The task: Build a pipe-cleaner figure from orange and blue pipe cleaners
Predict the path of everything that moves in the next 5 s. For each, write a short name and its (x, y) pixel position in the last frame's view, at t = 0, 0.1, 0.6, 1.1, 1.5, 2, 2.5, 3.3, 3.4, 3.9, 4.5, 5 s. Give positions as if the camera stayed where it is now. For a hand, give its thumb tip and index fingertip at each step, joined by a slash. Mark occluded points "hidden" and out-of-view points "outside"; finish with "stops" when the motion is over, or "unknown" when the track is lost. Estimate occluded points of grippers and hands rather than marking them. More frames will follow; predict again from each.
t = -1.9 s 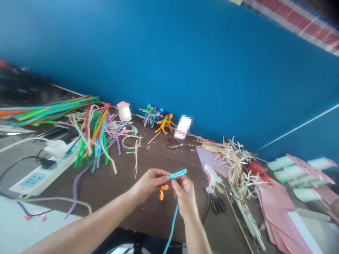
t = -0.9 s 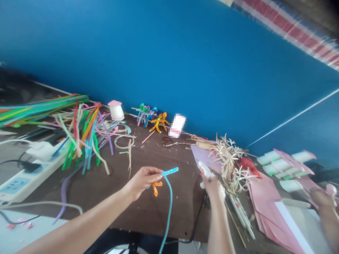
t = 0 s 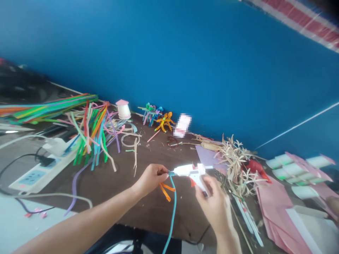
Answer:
white hot glue gun: (193, 173) (193, 173) (192, 175) (214, 171) (216, 179) stops
left hand: (168, 175)/(169, 177) (168, 175)/(169, 177) (168, 175)/(168, 176) (168, 175)/(168, 176) (169, 177)/(170, 178) (171, 177)/(172, 178) (171, 177)/(170, 181) (172, 176)/(171, 180) (171, 176)/(169, 181) (168, 179)/(171, 180) (168, 178)/(168, 183) (171, 175)/(168, 180)
right hand: (199, 186)/(202, 181) (199, 186)/(201, 181) (198, 188)/(198, 181) (214, 177)/(217, 175) (202, 173)/(203, 168) (177, 179)/(171, 172) (176, 178)/(171, 174) (178, 178)/(169, 177) (177, 178)/(170, 178) (177, 179)/(175, 180) (175, 178)/(171, 177) (177, 177)/(173, 176)

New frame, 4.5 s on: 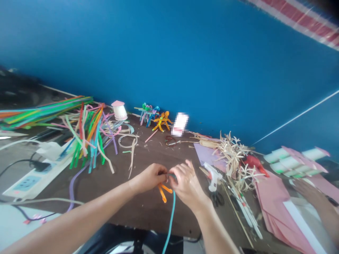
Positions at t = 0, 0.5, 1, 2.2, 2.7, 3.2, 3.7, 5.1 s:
orange and blue pipe-cleaner figure: (168, 181) (168, 178) (168, 179) (169, 174) (170, 177) (173, 172) (173, 189) (167, 180)
left hand: (166, 178)/(166, 183) (169, 174)/(166, 179) (168, 175)/(166, 179) (169, 172)/(170, 176) (167, 172)/(170, 173) (167, 170)/(169, 174) (167, 187)/(172, 191) (163, 177)/(164, 181)
right hand: (173, 177)/(170, 176) (175, 176)/(171, 175) (175, 176)/(172, 175) (178, 175)/(169, 170) (174, 173)/(173, 174) (174, 168)/(174, 172) (177, 181)/(177, 179) (168, 172)/(172, 174)

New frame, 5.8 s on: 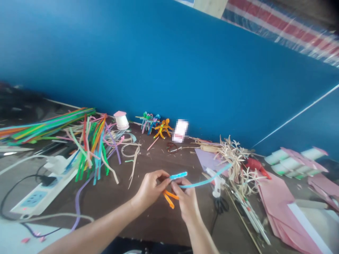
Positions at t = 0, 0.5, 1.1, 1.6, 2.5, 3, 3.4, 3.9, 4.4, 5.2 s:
orange and blue pipe-cleaner figure: (171, 181) (171, 182) (174, 189) (172, 189) (168, 189) (168, 189) (169, 177) (167, 178) (167, 182) (165, 175)
left hand: (169, 179)/(170, 181) (171, 180)/(172, 184) (168, 185)/(171, 191) (169, 187)/(175, 183) (165, 183)/(166, 188) (164, 188)/(177, 176) (145, 170)/(156, 172) (169, 179)/(169, 177) (169, 182)/(168, 181) (169, 173)/(166, 176)

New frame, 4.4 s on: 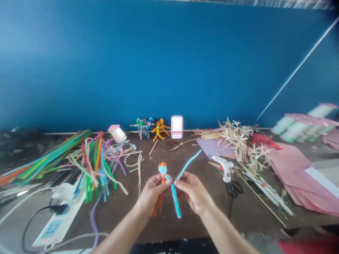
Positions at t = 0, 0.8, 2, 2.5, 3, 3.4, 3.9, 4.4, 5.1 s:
orange and blue pipe-cleaner figure: (169, 182) (168, 175) (171, 164) (171, 158) (172, 159) (174, 164) (175, 165) (174, 171) (176, 172)
left hand: (172, 181)/(171, 181) (170, 172)/(169, 176) (173, 162)/(172, 164) (173, 154)/(172, 158) (174, 158)/(174, 159) (176, 163)/(176, 165) (178, 164)/(179, 167) (172, 164)/(175, 171) (177, 170)/(177, 173)
right hand: (175, 182)/(177, 182) (173, 176)/(173, 182) (177, 159)/(178, 162) (175, 162)/(173, 160) (178, 161)/(175, 163) (180, 158)/(182, 161) (179, 161)/(178, 164) (178, 162)/(180, 166) (179, 163)/(181, 167)

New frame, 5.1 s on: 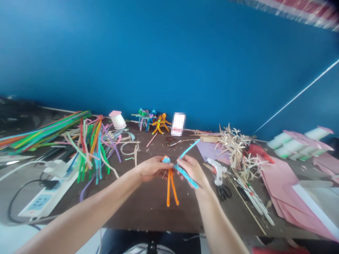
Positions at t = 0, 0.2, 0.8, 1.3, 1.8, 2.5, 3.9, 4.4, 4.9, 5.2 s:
orange and blue pipe-cleaner figure: (173, 167) (173, 167) (173, 161) (170, 153) (172, 157) (175, 164) (172, 169) (172, 160) stops
left hand: (174, 165)/(174, 168) (175, 166)/(174, 166) (174, 161)/(174, 164) (173, 151)/(171, 153) (175, 159)/(174, 160) (178, 166)/(178, 167) (175, 172)/(175, 172) (174, 160)/(174, 159) (173, 157)/(172, 157) (175, 160)/(173, 158)
right hand: (177, 159)/(178, 164) (177, 158)/(178, 164) (180, 155)/(181, 161) (178, 156)/(177, 156) (181, 158)/(180, 159) (179, 157)/(177, 156) (179, 160)/(180, 162) (178, 161)/(178, 167) (176, 169)/(175, 171) (175, 170)/(172, 163)

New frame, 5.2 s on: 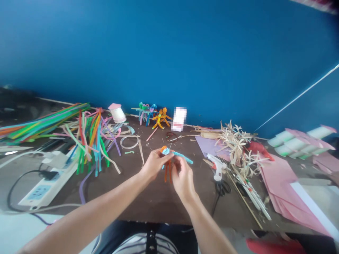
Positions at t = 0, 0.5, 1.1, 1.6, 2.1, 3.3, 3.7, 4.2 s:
left hand: (175, 154)/(173, 152) (173, 153)/(173, 151) (173, 161)/(169, 162) (171, 157)/(170, 160) (173, 160)/(171, 161) (172, 156)/(170, 157) (175, 160)/(173, 160) (175, 152)/(172, 153)
right hand: (175, 164)/(172, 158) (174, 164)/(171, 157) (176, 157)/(176, 159) (176, 158)/(177, 161) (176, 161)/(177, 164) (178, 161)/(174, 163) (178, 156)/(177, 159) (175, 159)/(170, 159)

